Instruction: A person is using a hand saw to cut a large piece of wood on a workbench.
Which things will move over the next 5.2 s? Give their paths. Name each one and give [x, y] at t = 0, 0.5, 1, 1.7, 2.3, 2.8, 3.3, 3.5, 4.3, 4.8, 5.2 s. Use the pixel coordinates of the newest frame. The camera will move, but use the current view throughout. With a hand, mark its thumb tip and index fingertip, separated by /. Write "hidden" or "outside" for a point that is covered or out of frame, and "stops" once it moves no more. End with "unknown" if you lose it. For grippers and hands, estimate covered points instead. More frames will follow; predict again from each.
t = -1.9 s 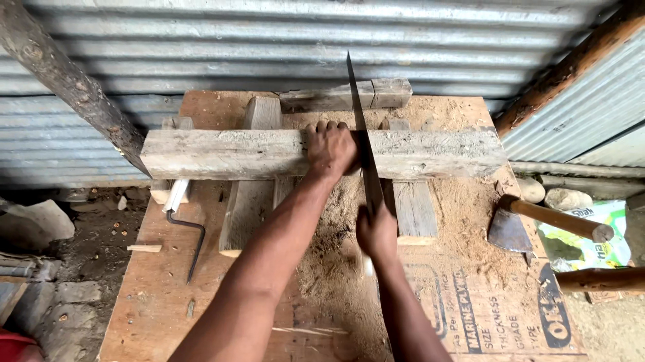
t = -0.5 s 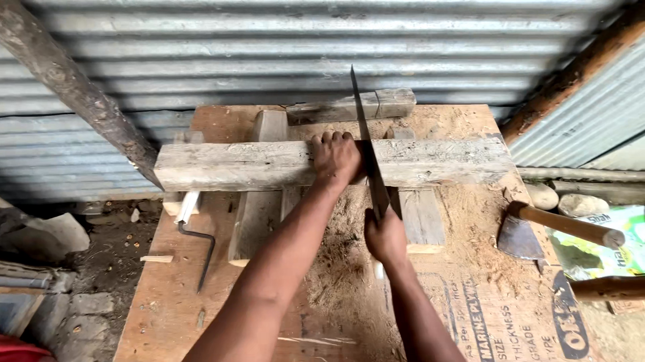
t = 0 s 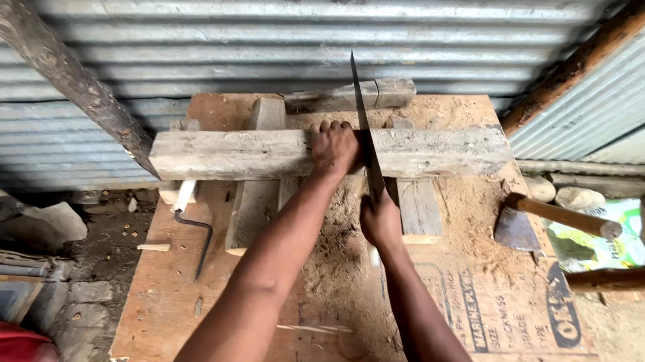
hand saw with dark blade: [371, 156] [372, 158] [378, 178] [378, 195] [379, 195] [380, 200] [383, 202] [375, 178] [383, 193] [382, 201] [376, 179]
long weathered wooden beam: [306, 153] [308, 154] [309, 154] [307, 157] [309, 155] [309, 157] [312, 157] [308, 157] [307, 160] [307, 168] [306, 143]
left hand: [346, 135]/[345, 136] [350, 139]/[345, 140] [354, 133]/[344, 134] [354, 136]/[346, 138] [357, 136]/[347, 144] [356, 140]/[346, 138] [356, 138]/[349, 140] [349, 138]/[345, 140] [350, 144]/[348, 141] [365, 148]/[348, 160] [346, 130]/[344, 139]
right hand: [362, 198]/[367, 196] [367, 202]/[368, 203] [373, 233]/[375, 248] [373, 250]/[377, 261] [374, 251]/[379, 273] [375, 254]/[373, 275] [374, 263]/[377, 274] [365, 225]/[373, 222] [371, 250]/[374, 266] [370, 265]/[374, 290] [365, 235]/[368, 230]

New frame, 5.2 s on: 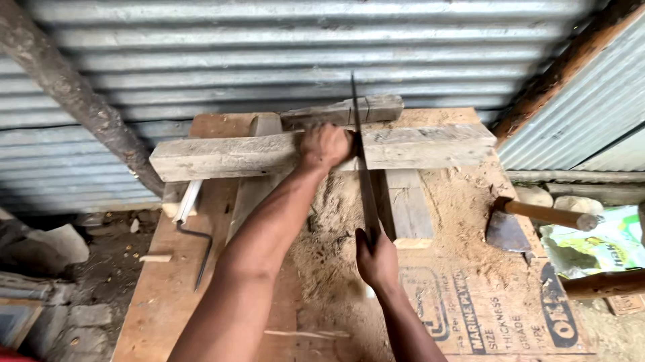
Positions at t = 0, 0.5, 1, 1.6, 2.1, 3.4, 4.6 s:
hand saw with dark blade: [366, 183] [365, 175] [361, 145] [361, 146] [361, 136] [367, 175] [362, 178]
long weathered wooden beam: [299, 152] [298, 149] [298, 147] [296, 140] [297, 136] [292, 139] [292, 137]
left hand: [336, 139]/[335, 147] [344, 139]/[333, 133] [337, 131]/[333, 130] [336, 126]/[332, 132] [338, 116]/[334, 126] [342, 121]/[334, 129] [341, 112]/[333, 129]
right hand: [357, 236]/[361, 232] [358, 227]/[362, 239] [352, 185]/[357, 190] [353, 195]/[357, 192] [351, 178]/[356, 181] [368, 230]/[369, 231] [360, 231]/[363, 238]

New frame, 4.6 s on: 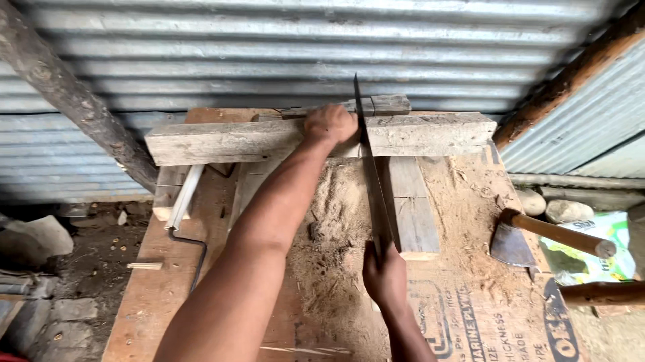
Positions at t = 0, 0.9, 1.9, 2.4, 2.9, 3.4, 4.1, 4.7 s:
hand saw with dark blade: [373, 187] [373, 167] [372, 173] [372, 169] [371, 167] [382, 184] [375, 162] [372, 138]
left hand: [351, 115]/[342, 133] [355, 117]/[346, 132] [357, 120]/[346, 129] [353, 121]/[343, 130] [361, 111]/[345, 131] [357, 115]/[343, 131] [349, 138]/[341, 132] [347, 128]/[343, 136]
right hand: [369, 244]/[371, 250] [368, 219]/[374, 207] [361, 231]/[366, 219] [365, 230]/[368, 224] [368, 226]/[371, 224] [385, 247]/[386, 251] [366, 205]/[366, 210] [363, 183]/[367, 188]

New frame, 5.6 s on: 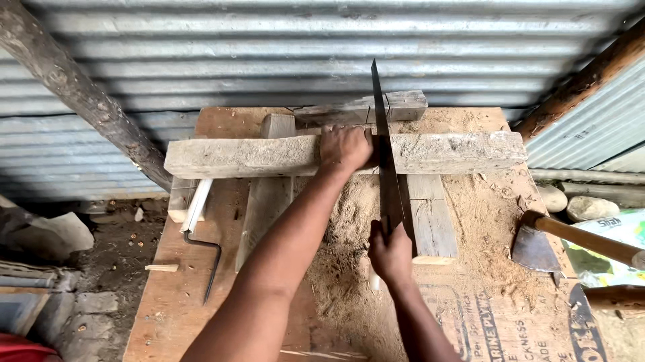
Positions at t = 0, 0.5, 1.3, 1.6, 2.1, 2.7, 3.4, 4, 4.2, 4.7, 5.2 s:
hand saw with dark blade: [387, 169] [386, 178] [390, 187] [396, 191] [392, 181] [390, 175] [392, 195] [393, 189] [388, 156] [387, 159] [388, 162]
left hand: [369, 134]/[358, 147] [369, 132]/[358, 146] [368, 130]/[358, 140] [366, 133]/[359, 139] [361, 137]/[356, 134] stops
right hand: [374, 226]/[376, 235] [374, 242]/[371, 247] [382, 253]/[383, 267] [394, 248]/[392, 260] [386, 239]/[382, 245] [379, 228]/[385, 233] [385, 264]/[382, 275] [383, 253]/[388, 256] [376, 207]/[381, 205] [378, 211]/[382, 211] [381, 212]/[382, 213]

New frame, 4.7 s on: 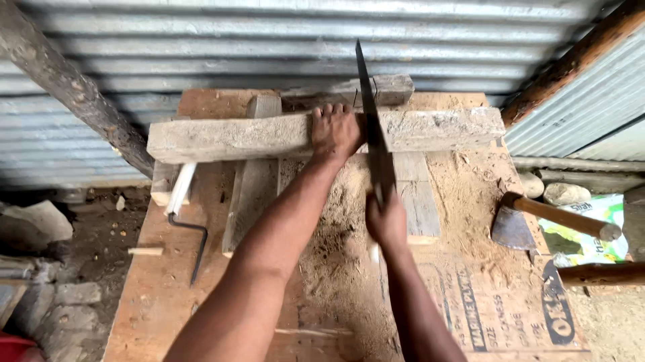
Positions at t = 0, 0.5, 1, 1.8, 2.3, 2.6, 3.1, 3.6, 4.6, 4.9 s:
hand saw with dark blade: [375, 141] [377, 144] [377, 146] [382, 177] [382, 176] [396, 175] [385, 166] [385, 173] [383, 181] [381, 140]
right hand: [366, 193]/[370, 194] [369, 193]/[371, 196] [366, 196]/[372, 192] [371, 233]/[378, 240] [372, 233]/[374, 240] [400, 240]/[401, 212] [382, 216]/[379, 219] [383, 230]/[382, 235] [372, 249]/[374, 245] [371, 187]/[376, 172]

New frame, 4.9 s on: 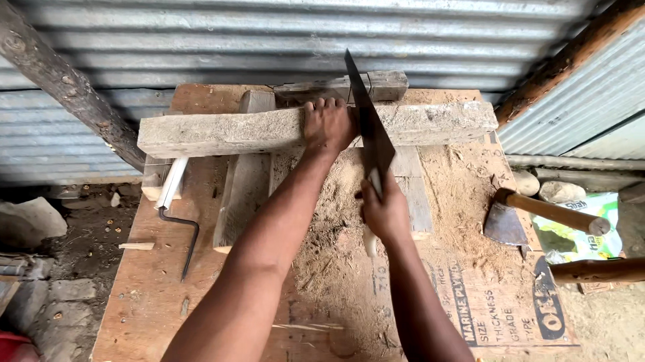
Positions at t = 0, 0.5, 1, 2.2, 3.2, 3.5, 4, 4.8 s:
hand saw with dark blade: [373, 136] [374, 141] [375, 149] [374, 139] [372, 142] [375, 177] [369, 150] [372, 141]
right hand: [362, 182]/[368, 168] [368, 190]/[371, 183] [366, 199]/[373, 188] [371, 187]/[368, 182] [363, 188]/[363, 194] [372, 243]/[368, 248] [361, 200]/[366, 202] [372, 192]/[369, 192]

